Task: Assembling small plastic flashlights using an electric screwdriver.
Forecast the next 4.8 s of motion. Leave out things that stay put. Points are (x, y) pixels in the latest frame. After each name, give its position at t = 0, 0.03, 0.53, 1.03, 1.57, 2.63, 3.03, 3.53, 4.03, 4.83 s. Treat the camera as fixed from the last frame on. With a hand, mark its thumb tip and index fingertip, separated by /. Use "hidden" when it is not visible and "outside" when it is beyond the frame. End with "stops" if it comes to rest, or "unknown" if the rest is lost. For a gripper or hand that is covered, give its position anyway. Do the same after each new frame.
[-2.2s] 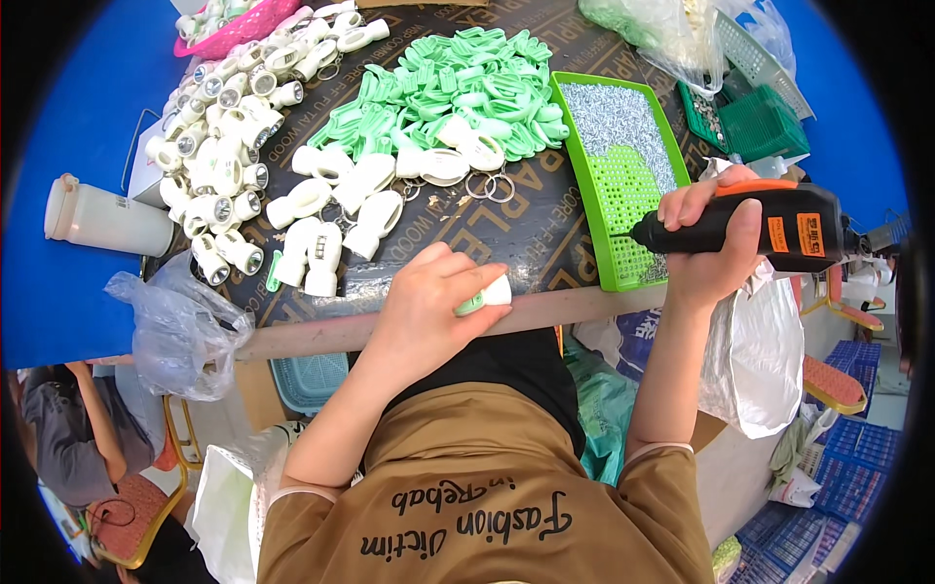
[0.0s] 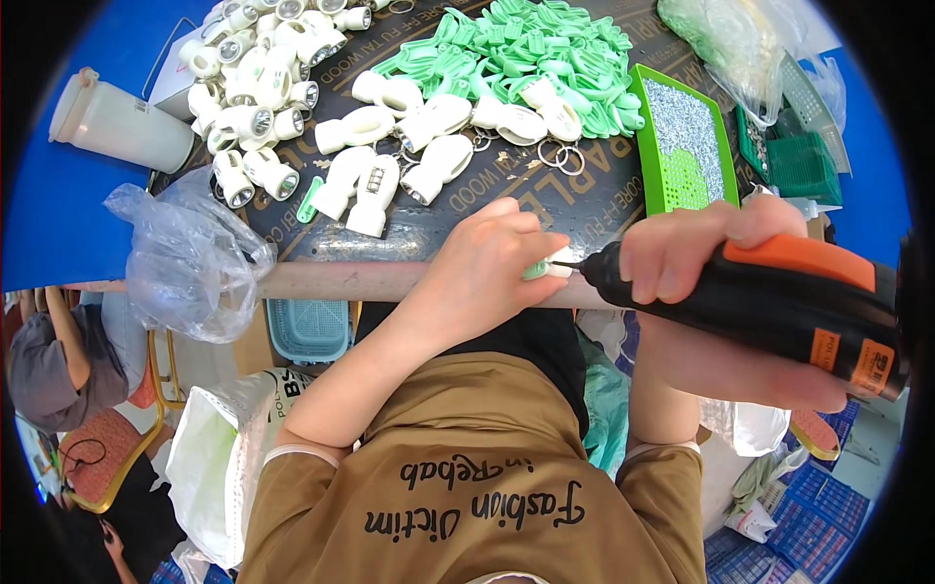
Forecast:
black and orange electric screwdriver: (752, 299) (758, 302) (785, 342) (786, 394) (778, 352) (748, 312) (739, 317) (723, 306) (773, 242) (773, 207)
small white plastic flashlight: (545, 264) (547, 264) (557, 264) (563, 254) (552, 259) (552, 261) (553, 262) (557, 263) (553, 233) (549, 273)
left hand: (552, 283)/(560, 246) (552, 283)/(560, 246) (565, 295)/(590, 242) (579, 306)/(586, 287) (564, 287)/(573, 231) (548, 275)/(564, 242) (556, 281)/(556, 248) (546, 272)/(563, 243) (571, 255)/(572, 203) (565, 312)/(595, 224)
right hand: (803, 475)/(729, 210) (808, 479)/(740, 215) (840, 487)/(849, 298) (822, 525)/(857, 362) (818, 494)/(838, 312) (809, 440)/(752, 242) (799, 459)/(742, 255) (798, 448)/(730, 263) (844, 286)/(783, 170) (624, 311)/(635, 296)

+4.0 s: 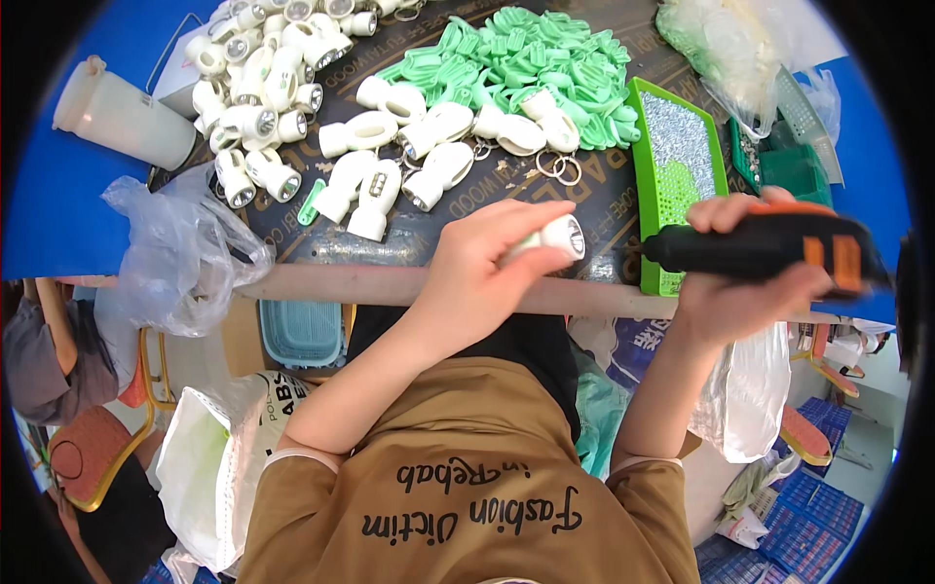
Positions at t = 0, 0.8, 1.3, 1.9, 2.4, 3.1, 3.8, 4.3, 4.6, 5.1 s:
black and orange electric screwdriver: (763, 248) (757, 216) stops
small white plastic flashlight: (546, 241) (544, 280) (534, 291) (540, 304) (519, 339) hidden hidden hidden hidden hidden
small white plastic flashlight: (552, 123) (552, 123) (552, 123) (552, 123) (552, 123) (550, 120) (554, 229) (493, 246) (520, 266) (524, 264)
mint green plastic battery cover: hidden hidden hidden hidden hidden hidden (563, 140) (563, 140) (561, 145) (595, 228)
left hand: (565, 262)/(566, 211) (560, 318)/(589, 232) (558, 327)/(576, 244) (550, 342)/(569, 231) (519, 365)/(550, 256) (310, 301)/(294, 283) (514, 296)/(532, 217) (481, 273)/(485, 233) (504, 291)/(510, 248) (508, 290)/(514, 245)
right hand: (832, 290)/(773, 179) (616, 317)/(627, 303) (603, 295)/(613, 274) (611, 296)/(574, 256) (549, 333)/(511, 319) (561, 152)/(573, 122) (553, 270)/(533, 223) (578, 226)/(583, 199) (572, 147)/(568, 118) (591, 237)/(591, 224)

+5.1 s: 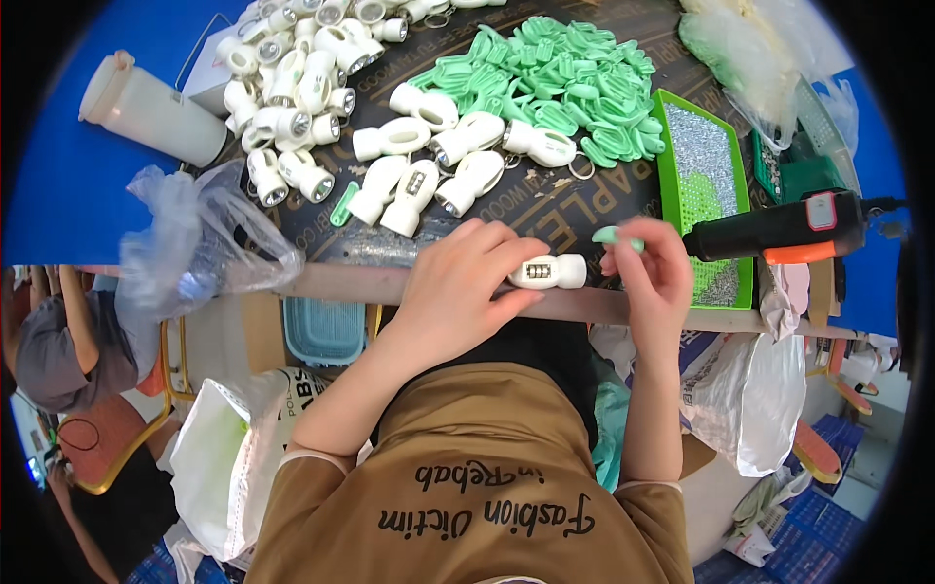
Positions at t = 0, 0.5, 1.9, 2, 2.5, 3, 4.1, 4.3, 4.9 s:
black and orange electric screwdriver: (774, 228) (774, 228) (774, 228) (774, 228) (770, 223) (825, 274) (799, 292) (799, 293) (804, 314)
small white plastic flashlight: (548, 272) (527, 274) (529, 275) (539, 278) (559, 275) stops
mint green plastic battery cover: (617, 238) (537, 287) (531, 272) (537, 280) (548, 278) stops
left hand: (532, 297)/(538, 253) (525, 294)/(536, 254) (538, 301)/(545, 247) (554, 306)/(560, 247) (564, 293)/(572, 256) (563, 295)/(574, 259) unknown
right hand: (613, 246)/(613, 234) (546, 296)/(548, 268) (553, 294)/(539, 279) (557, 290)/(546, 269) (765, 246)/(786, 196) (820, 294)/(850, 225) (818, 292)/(798, 249) (818, 295)/(793, 249) (873, 438)/(848, 250)

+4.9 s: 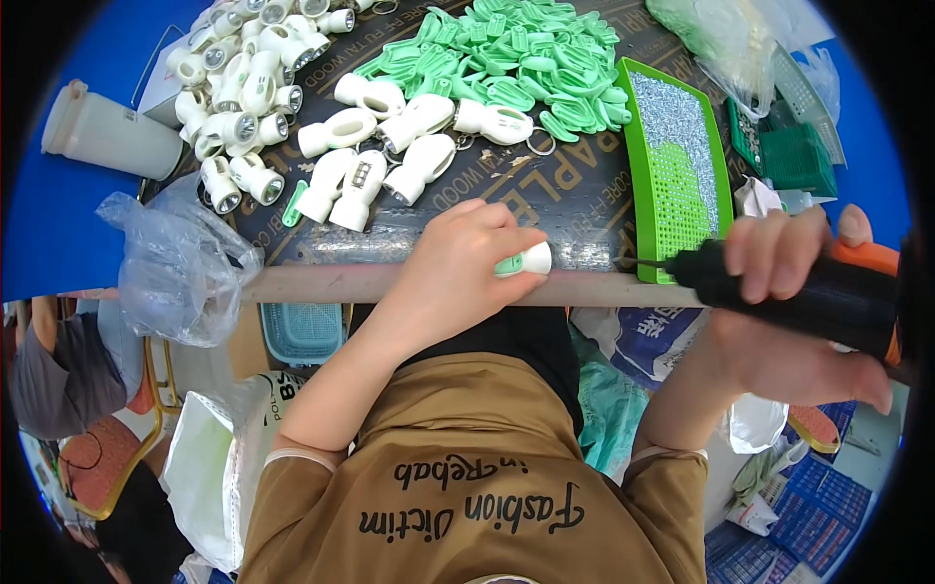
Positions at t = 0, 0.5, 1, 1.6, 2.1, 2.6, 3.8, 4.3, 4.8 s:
black and orange electric screwdriver: (796, 292) (712, 269) (694, 268) (755, 292) (768, 309) (774, 313) (775, 390) (780, 403) (769, 392)
left hand: (531, 278)/(536, 239) (531, 278)/(537, 240) (531, 279)/(537, 244) (533, 294)/(544, 228) (529, 278)/(552, 218) (512, 279)/(533, 239) (552, 313)/(546, 296) (549, 319)/(553, 307) (547, 324)/(560, 277)
right hand: (875, 428)/(843, 219) (827, 473)/(718, 170) (807, 466)/(685, 168) (864, 416)/(809, 202) (853, 463)/(822, 231) (858, 432)/(816, 240) (822, 518)/(858, 372) (819, 534)/(854, 398) (817, 522)/(853, 375)

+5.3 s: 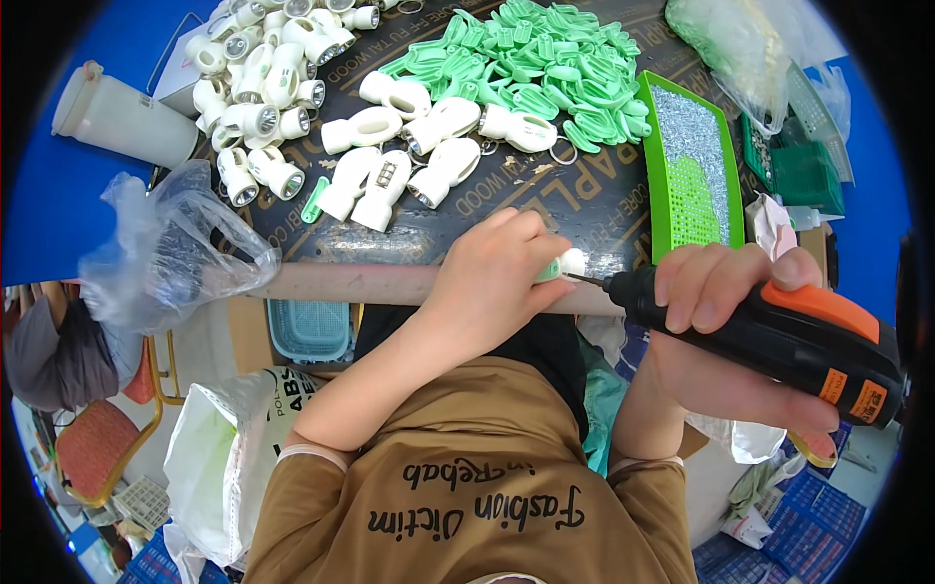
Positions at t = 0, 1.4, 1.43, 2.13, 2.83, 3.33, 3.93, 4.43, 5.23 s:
black and orange electric screwdriver: (760, 331) (731, 315) (727, 314) (772, 252) (770, 211) stops
small white plastic flashlight: (555, 266) (559, 269) (558, 268) (557, 268) (579, 315) (561, 299) (567, 323) stops
mint green plastic battery cover: (548, 270) (550, 275) (552, 275) (549, 271) (555, 322) (535, 290) hidden hidden hidden
left hand: (560, 289)/(566, 246) (559, 285)/(557, 259) (557, 284)/(558, 258) (560, 285)/(563, 251) (584, 335)/(577, 282) (576, 313)/(549, 265) (547, 290)/(589, 264) (556, 337)/(581, 301) (551, 339)/(576, 304)
right hand: (800, 476)/(794, 261) (799, 453)/(738, 256) (803, 450)/(738, 256) (845, 351)/(792, 182) (605, 331)/(594, 272) (623, 298)/(575, 257) (606, 315)/(560, 273) (592, 357)/(601, 252) (610, 366)/(600, 245)

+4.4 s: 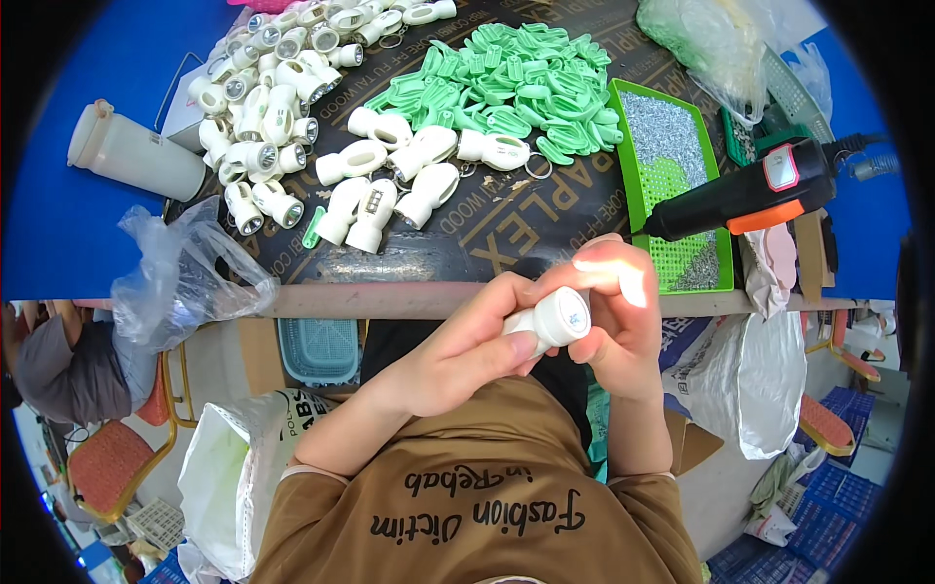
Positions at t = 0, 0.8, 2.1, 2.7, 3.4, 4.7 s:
light blue plastic basket: (318, 349) (318, 349) (318, 350) (313, 351) (292, 352) (428, 377)
left hand: (530, 338)/(557, 304) (527, 340)/(553, 307) (326, 350)/(313, 360) (321, 360)/(332, 360) (288, 403)/(286, 387) (312, 403)/(316, 386)
right hand: (565, 354)/(570, 256) (581, 361)/(568, 250) (576, 271)/(571, 261) (572, 271)/(568, 265) unknown

